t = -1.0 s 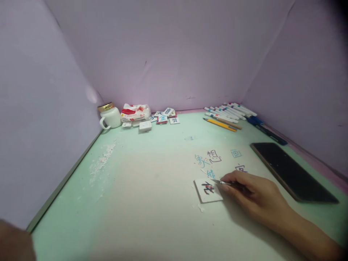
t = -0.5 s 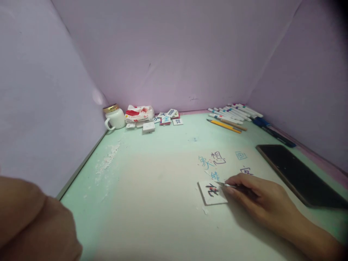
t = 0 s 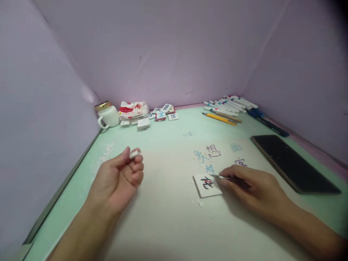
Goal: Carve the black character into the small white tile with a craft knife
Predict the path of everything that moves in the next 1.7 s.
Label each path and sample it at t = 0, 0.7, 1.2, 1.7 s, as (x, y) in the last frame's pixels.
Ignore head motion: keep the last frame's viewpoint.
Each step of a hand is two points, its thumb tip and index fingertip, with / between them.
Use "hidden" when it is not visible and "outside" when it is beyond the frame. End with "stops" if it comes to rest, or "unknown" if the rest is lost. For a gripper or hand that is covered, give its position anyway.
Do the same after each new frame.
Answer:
left hand: (129, 152)/(133, 149) (185, 214)/(212, 254) unknown

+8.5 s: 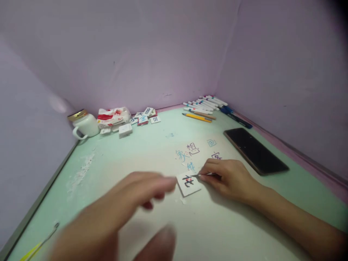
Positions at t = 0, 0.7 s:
left hand: (153, 206)/(150, 183) (187, 190)/(188, 177)

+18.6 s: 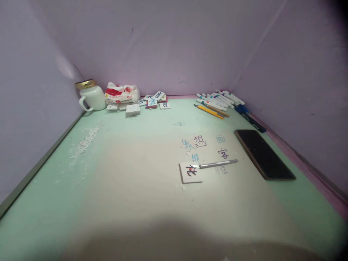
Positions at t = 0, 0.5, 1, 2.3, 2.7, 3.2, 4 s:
silver craft knife: (214, 164) (214, 164) (214, 164) (207, 171) stops

